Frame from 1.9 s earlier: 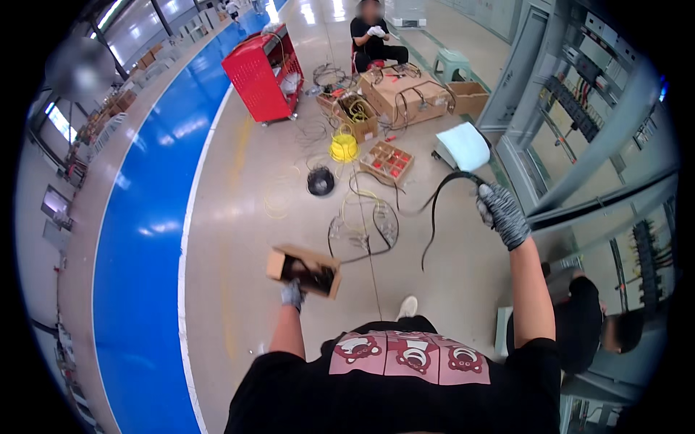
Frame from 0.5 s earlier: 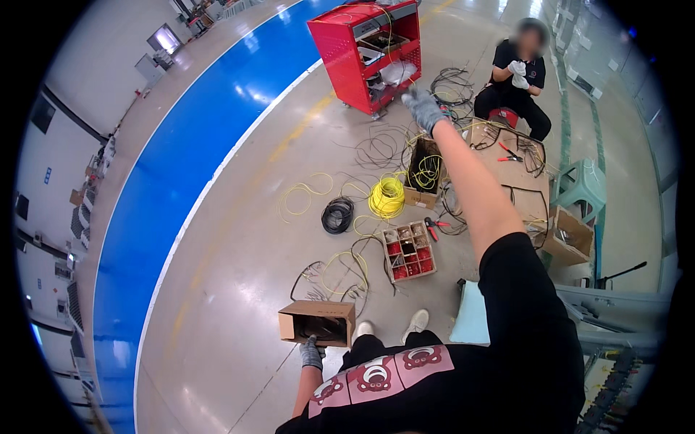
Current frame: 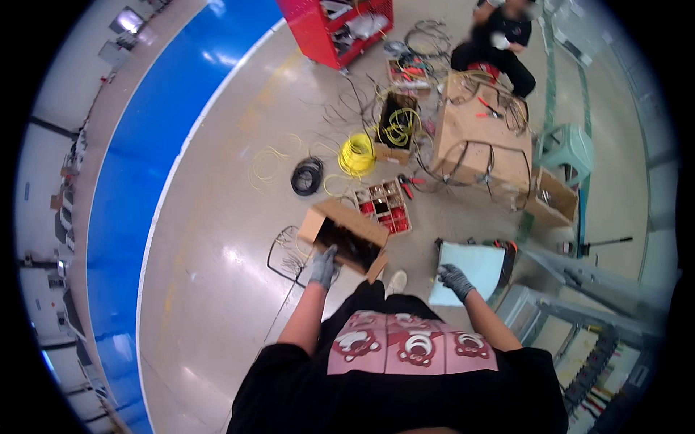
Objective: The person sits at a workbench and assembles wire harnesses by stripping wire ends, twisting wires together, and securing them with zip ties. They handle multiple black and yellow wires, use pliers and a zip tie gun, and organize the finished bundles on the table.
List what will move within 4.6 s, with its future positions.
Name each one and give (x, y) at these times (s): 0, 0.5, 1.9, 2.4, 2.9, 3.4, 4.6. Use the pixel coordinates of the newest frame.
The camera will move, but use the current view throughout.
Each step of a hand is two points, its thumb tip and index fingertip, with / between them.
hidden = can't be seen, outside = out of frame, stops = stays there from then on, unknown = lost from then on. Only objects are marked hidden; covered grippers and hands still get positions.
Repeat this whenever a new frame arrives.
small open cardboard box: (345, 239) (408, 219) (422, 223) (402, 241) (337, 275) (303, 290) (300, 298)
large bundle of black wrap strips: (347, 243) (410, 223) (431, 234) (366, 282) (239, 341) (224, 361) (257, 287)
small bunch of black wrap strips: hidden hidden hidden hidden (340, 289) (310, 303) (286, 325)
left hand: (334, 246)/(333, 249) (395, 214)/(386, 212) (447, 236)/(448, 237) (366, 297)/(373, 296) (241, 352)/(252, 348) (230, 369)/(242, 363) (287, 303)/(280, 294)
right hand: (436, 266)/(437, 267) (430, 224)/(438, 213) (448, 237)/(449, 224) (425, 247)/(425, 236) (357, 274)/(357, 266) (322, 287)/(321, 277) (299, 322)/(288, 311)

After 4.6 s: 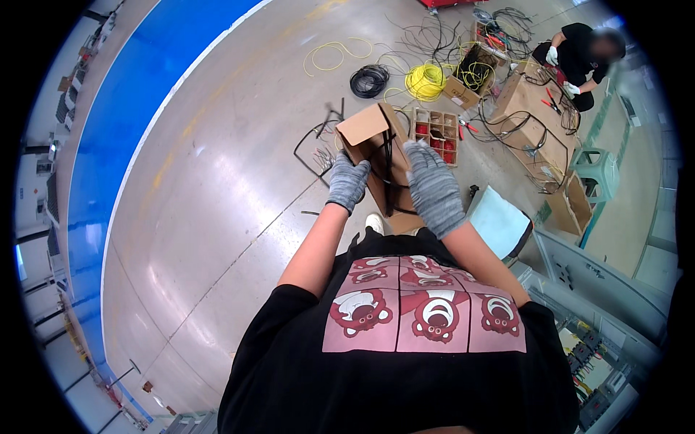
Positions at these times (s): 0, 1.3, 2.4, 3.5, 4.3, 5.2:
small open cardboard box: (380, 163) (345, 229) (333, 222) hidden hidden (325, 220)
large bundle of black wrap strips: (331, 136) (312, 222) (350, 228) hidden hidden hidden
small bunch of black wrap strips: (391, 168) (404, 181) (386, 189) (530, 148) (541, 94) (505, 89)
left hand: (363, 164)/(354, 153) (324, 227)/(317, 229) (347, 228)/(336, 227) (538, 167)/(536, 167) (544, 94)/(545, 94) (507, 94)/(504, 90)
right hand: (412, 168)/(406, 150) (404, 191)/(399, 191) (388, 201)/(386, 203) (532, 184)/(533, 179) (568, 173)/(564, 172) (568, 183)/(564, 185)

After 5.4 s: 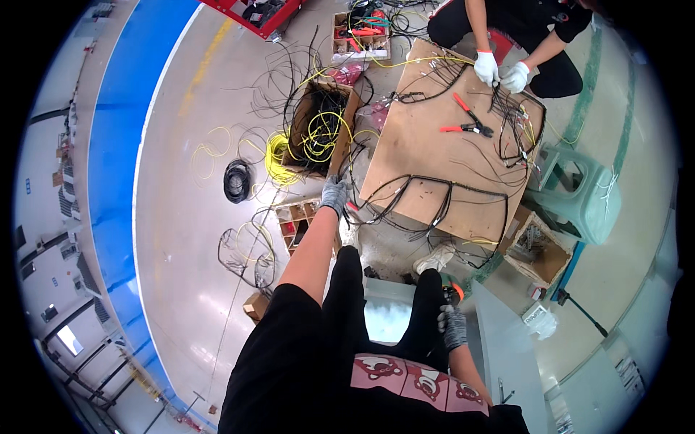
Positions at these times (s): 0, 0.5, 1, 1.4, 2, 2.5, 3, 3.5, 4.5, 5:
small bunch of black wrap strips: (343, 168) (349, 103) hidden hidden hidden hidden hidden hidden hidden hidden
single black wrap strip: (448, 304) (410, 294) (443, 263) (465, 239) (474, 219) (463, 217) (398, 270) (388, 281) (436, 223) (311, 251)
left hand: (344, 182)/(343, 172) (355, 111)/(352, 106) (380, 268)/(379, 254) (389, 296)/(385, 282) (390, 292)/(383, 287) (427, 257)/(428, 252) (387, 259)/(391, 253) (370, 293)/(371, 285) (309, 284)/(305, 282) (295, 297)/(288, 298)
right hand: (449, 305)/(442, 309) (408, 303)/(403, 305) (437, 274)/(428, 279) (463, 250)/(455, 252) (474, 242)/(466, 246) (464, 228)/(459, 218) (402, 279)/(402, 276) (397, 274)/(395, 267) (439, 234)/(436, 224) (316, 256)/(318, 254)

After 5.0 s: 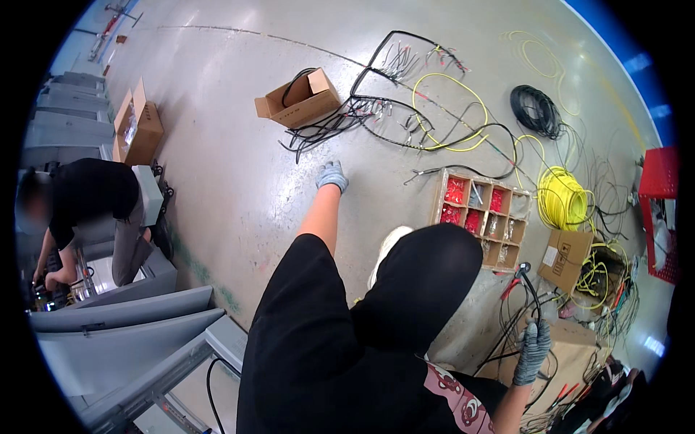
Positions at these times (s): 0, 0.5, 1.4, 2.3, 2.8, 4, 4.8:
large bundle of black wrap strips: (323, 129) (326, 129) (332, 144) (339, 184) (522, 199) hidden hidden
single black wrap strip: (536, 309) (546, 259) (554, 278) (521, 340) (526, 403) (484, 423) outside
left hand: (343, 179)/(335, 162) (327, 137)/(324, 121) (345, 163)/(327, 133) (344, 192)/(338, 185) (509, 214)/(519, 192) (508, 423)/(509, 417) (491, 426)/(491, 422)
right hand: (533, 323)/(530, 321) (544, 269)/(541, 268) (554, 289)/(552, 289) (514, 350)/(513, 347) (518, 408)/(517, 401) (489, 423)/(488, 417) outside

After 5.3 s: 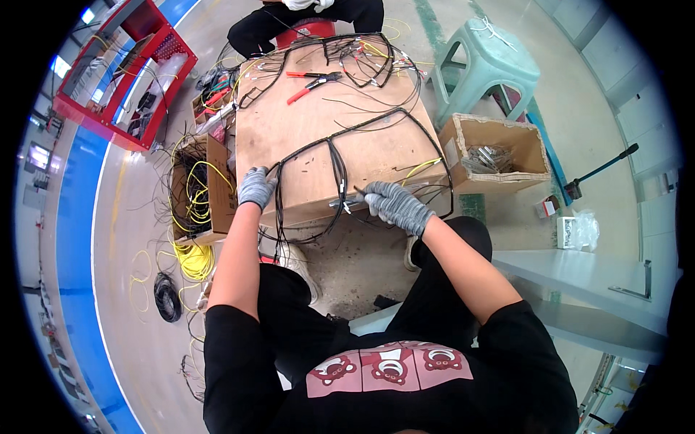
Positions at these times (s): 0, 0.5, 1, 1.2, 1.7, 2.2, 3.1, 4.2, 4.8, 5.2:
black branched wire harness: (330, 141) (329, 147) (355, 152) (360, 159) (355, 153) stops
left hand: (274, 180)/(266, 172) (282, 165)/(285, 157) (293, 161)/(294, 152) (286, 179)/(284, 169) (292, 163)/(288, 161) (355, 173)/(356, 166) (356, 165)/(358, 157) (356, 162)/(360, 158) stops
right hand: (367, 200)/(364, 204) (444, 161)/(447, 158) (453, 155)/(454, 154) (384, 169)/(385, 166) (350, 163)/(352, 162) (355, 159)/(350, 159) (355, 160)/(357, 161) stops

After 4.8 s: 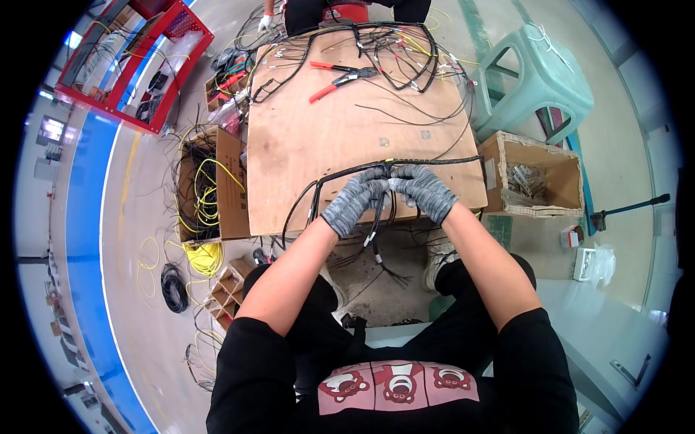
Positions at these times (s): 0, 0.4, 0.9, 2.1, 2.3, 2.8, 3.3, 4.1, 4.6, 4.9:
left hand: (386, 185)/(390, 176) (385, 183)/(388, 182) (384, 178)/(385, 181) (384, 181)/(386, 181) (383, 182)/(383, 177) (382, 186)/(385, 180) (385, 186)/(387, 186) (385, 198)/(380, 186) (374, 190)/(378, 187) (377, 190)/(384, 191)

